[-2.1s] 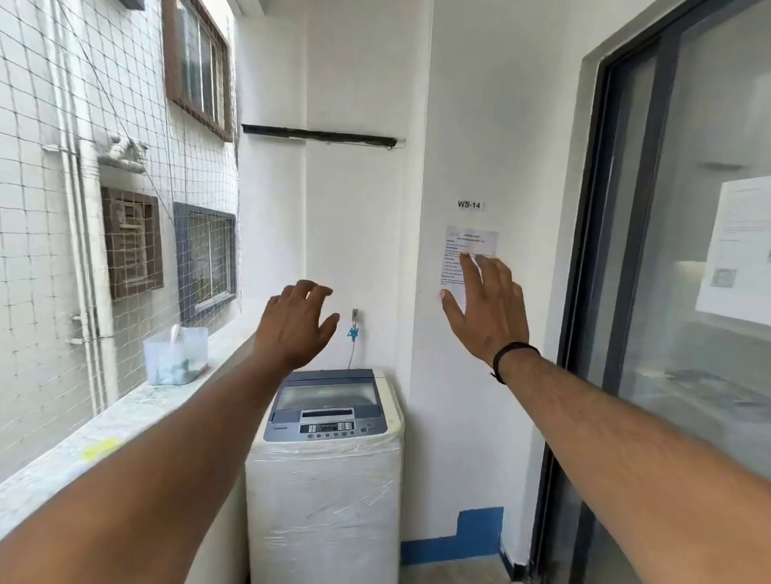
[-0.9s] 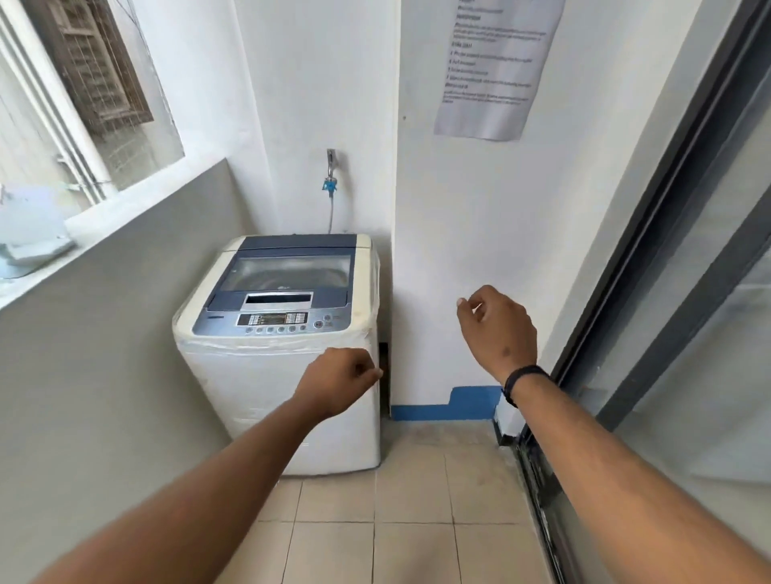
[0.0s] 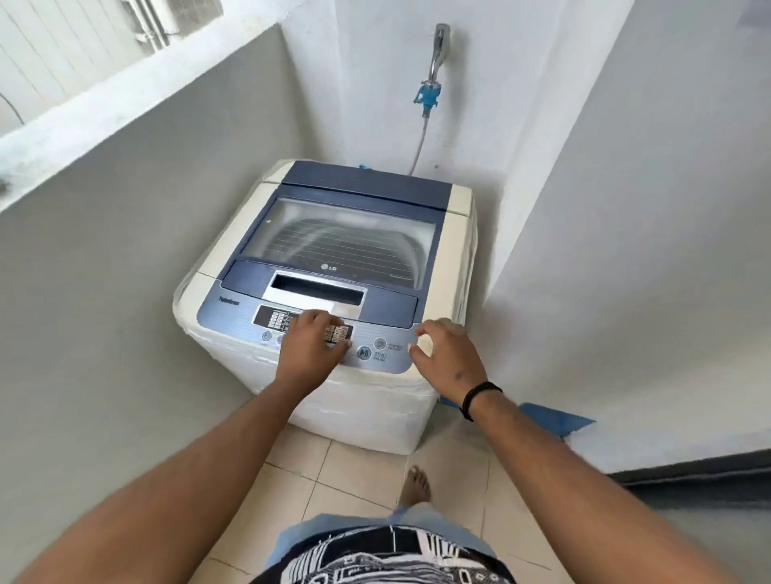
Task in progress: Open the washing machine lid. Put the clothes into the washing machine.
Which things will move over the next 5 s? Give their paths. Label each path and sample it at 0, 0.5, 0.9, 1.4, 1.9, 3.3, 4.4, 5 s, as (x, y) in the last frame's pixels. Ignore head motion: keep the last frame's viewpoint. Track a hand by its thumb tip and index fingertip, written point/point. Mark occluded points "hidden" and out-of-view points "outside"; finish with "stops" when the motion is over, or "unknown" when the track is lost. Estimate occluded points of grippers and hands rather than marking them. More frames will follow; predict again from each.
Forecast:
washing machine lid with glass window: (340, 250) (340, 250) (343, 243) (334, 215) (345, 161) (374, 141) stops
left hand: (346, 345)/(337, 328) (339, 318)/(326, 298) (341, 318)/(323, 306) (323, 253)/(310, 239) (317, 137)/(294, 111) (330, 71)/(313, 25) (345, 168)/(348, 170) (493, 359)/(499, 360)
right hand: (413, 348)/(417, 338) (373, 319)/(371, 297) (361, 318)/(366, 295) (368, 252)/(367, 240) (386, 142)/(398, 132) (422, 79)/(441, 34) (398, 182)/(404, 175) (542, 405)/(547, 395)

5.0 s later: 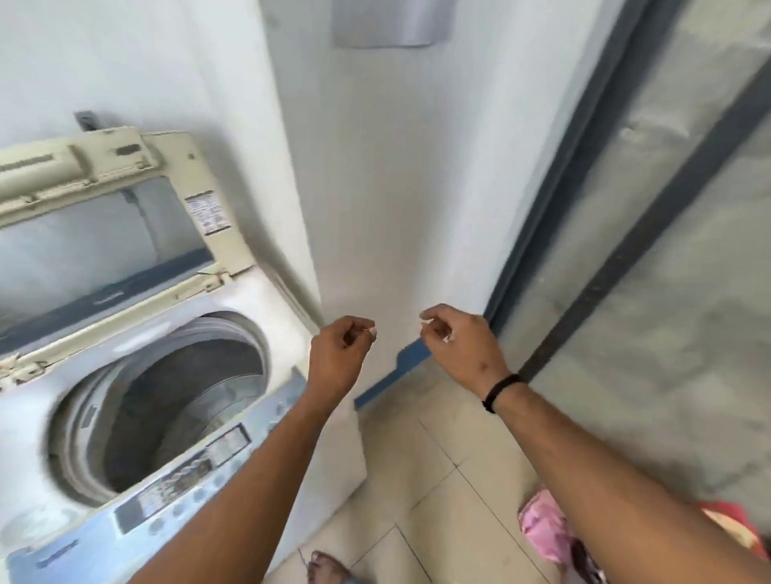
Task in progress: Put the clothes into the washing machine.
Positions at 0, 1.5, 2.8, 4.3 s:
red cloth with gold leaves: (730, 524) outside outside (468, 378)
left hand: (372, 331)/(375, 329) (731, 541)/(719, 536) (735, 512)/(717, 503) (315, 330)/(318, 333)
right hand: (422, 328)/(418, 321) outside outside (578, 264)/(574, 275)

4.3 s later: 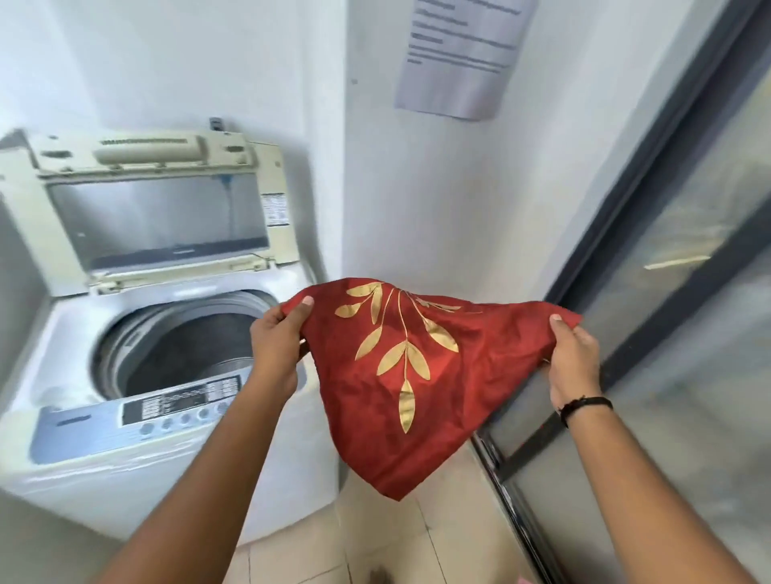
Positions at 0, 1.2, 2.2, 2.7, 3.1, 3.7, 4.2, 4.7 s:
red cloth with gold leaves: (412, 367) (204, 334) (200, 355) (199, 363) (196, 368) (237, 359) stops
left hand: (311, 301)/(313, 304) (70, 320)/(71, 323) (112, 326)/(119, 325) (112, 354)/(117, 350) (149, 358)/(151, 357) (222, 319)/(227, 321) (435, 399)/(439, 401) outside
right hand: (552, 317)/(544, 325) (251, 246)/(246, 249) (227, 314)/(223, 316) (207, 328)/(206, 329) (217, 327)/(219, 337) (282, 305)/(279, 308) (515, 416)/(506, 419) outside

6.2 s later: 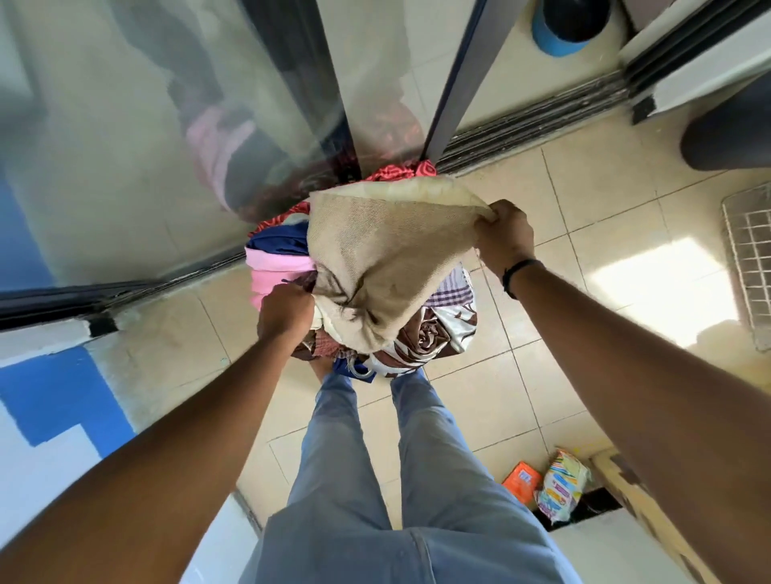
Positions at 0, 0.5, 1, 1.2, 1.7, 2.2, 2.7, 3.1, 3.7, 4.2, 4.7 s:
beige towel: (385, 255) (396, 262) (289, 298) (172, 369) outside outside outside outside outside outside outside
left hand: (293, 302)/(298, 310) (227, 364)/(238, 351) (105, 499)/(115, 483) outside outside outside outside outside outside outside outside
right hand: (482, 219)/(476, 220) (569, 132)/(569, 150) (444, 25)/(430, 65) (215, 100)/(186, 115) outside unknown

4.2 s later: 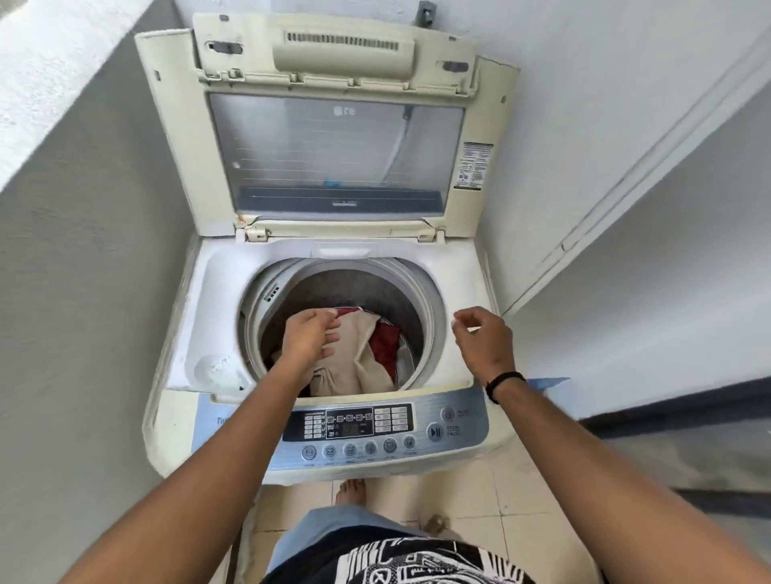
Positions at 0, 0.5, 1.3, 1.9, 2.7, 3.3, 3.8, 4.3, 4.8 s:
left hand: (332, 312)/(337, 315) (583, 391)/(589, 395) outside outside outside outside unknown
right hand: (456, 321)/(452, 318) (728, 513)/(719, 514) outside outside outside outside outside outside outside

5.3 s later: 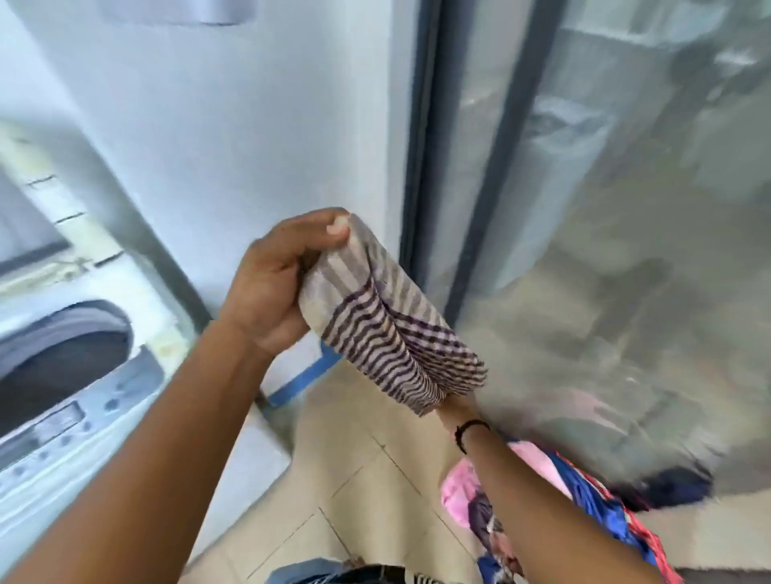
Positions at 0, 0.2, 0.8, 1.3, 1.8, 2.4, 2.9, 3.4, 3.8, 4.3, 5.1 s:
purple and white checked cloth: (392, 325) (262, 310) (86, 333) outside (18, 401) (19, 427) hidden hidden hidden hidden hidden
left hand: (350, 239)/(351, 253) (140, 238)/(156, 246) outside outside outside outside (170, 304)/(178, 308) (438, 485)/(446, 483) (525, 542)/(528, 550) (568, 543)/(557, 545) (526, 542)/(521, 532)
right hand: (438, 388)/(442, 382) (368, 347)/(362, 343) (193, 248)/(184, 252) (20, 248)/(3, 250) (91, 328)/(85, 335) (90, 331)/(88, 333) (258, 318)/(253, 321) (495, 535)/(484, 526) outside outside (537, 552)/(533, 552)

